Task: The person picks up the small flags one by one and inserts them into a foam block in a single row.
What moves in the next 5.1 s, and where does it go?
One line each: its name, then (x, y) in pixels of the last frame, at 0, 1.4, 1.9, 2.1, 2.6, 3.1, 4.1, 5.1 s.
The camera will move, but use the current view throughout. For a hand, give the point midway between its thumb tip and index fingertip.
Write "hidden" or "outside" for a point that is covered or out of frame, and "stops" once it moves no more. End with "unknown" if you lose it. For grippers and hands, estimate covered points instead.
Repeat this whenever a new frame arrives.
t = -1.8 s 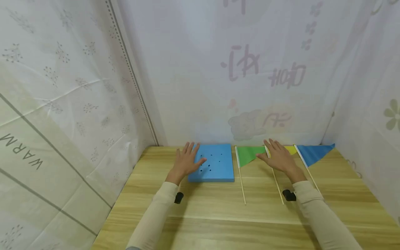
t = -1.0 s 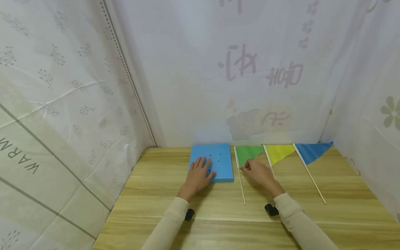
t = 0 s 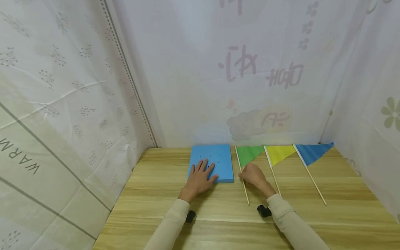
green pennant flag on a stick: (244, 156) (237, 134) (229, 126) (226, 122) (219, 113) (213, 109) (201, 109) (199, 116)
right hand: (239, 179) (232, 160) (223, 153) (221, 150) (214, 143) (208, 138) (195, 135) (191, 140)

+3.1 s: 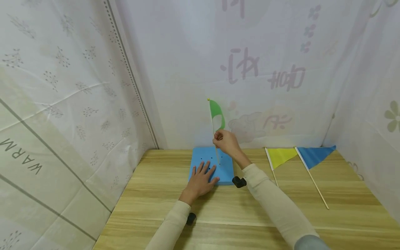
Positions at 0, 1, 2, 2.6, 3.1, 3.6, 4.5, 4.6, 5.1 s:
green pennant flag on a stick: (215, 111) (202, 111) (201, 118) stops
right hand: (209, 140) (196, 137) (192, 141) (192, 143) (204, 140) (226, 140) (264, 153) (268, 156) (273, 169)

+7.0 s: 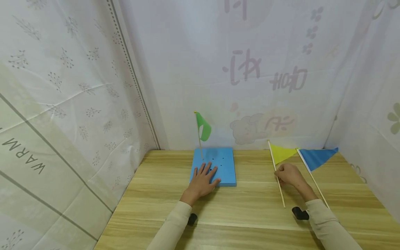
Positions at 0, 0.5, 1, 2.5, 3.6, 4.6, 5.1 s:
yellow pennant flag on a stick: (278, 155) (275, 147) (272, 137) (262, 113) (251, 105) (231, 105) (221, 108)
right hand: (273, 177) (270, 171) (267, 163) (251, 143) (241, 135) (222, 134) (212, 135)

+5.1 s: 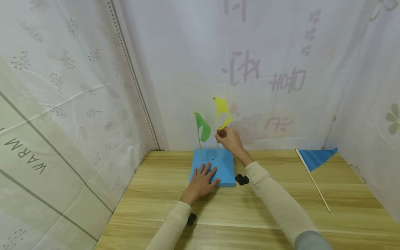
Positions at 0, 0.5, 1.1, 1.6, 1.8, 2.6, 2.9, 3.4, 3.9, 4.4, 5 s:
yellow pennant flag on a stick: (221, 108) (215, 111) (214, 115) (214, 118) stops
right hand: (211, 136) (206, 137) (206, 141) (205, 144) (205, 144) (224, 144) (238, 146) (258, 148) (276, 152) (295, 158) (309, 171)

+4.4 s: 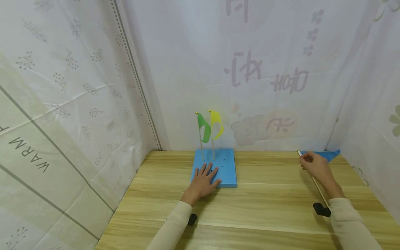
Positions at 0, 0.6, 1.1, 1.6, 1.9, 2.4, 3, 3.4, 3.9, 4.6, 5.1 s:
blue pennant flag on a stick: (323, 156) (323, 156) (315, 161) (317, 163) (319, 163) (314, 161) (306, 156) (301, 150) (297, 145) (292, 137) (282, 127)
right hand: (297, 159) (311, 172) (311, 182) (314, 184) (313, 185) (309, 182) (301, 176) (297, 171) (292, 167) (285, 160) (274, 151)

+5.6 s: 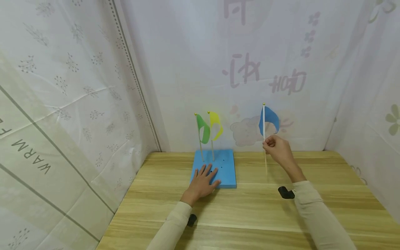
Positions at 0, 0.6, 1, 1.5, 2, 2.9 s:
blue pennant flag on a stick: (267, 117) (258, 114) (251, 110) (243, 107) (238, 108) (230, 114)
right hand: (260, 144) (251, 141) (245, 138) (237, 135) (231, 134) (220, 137)

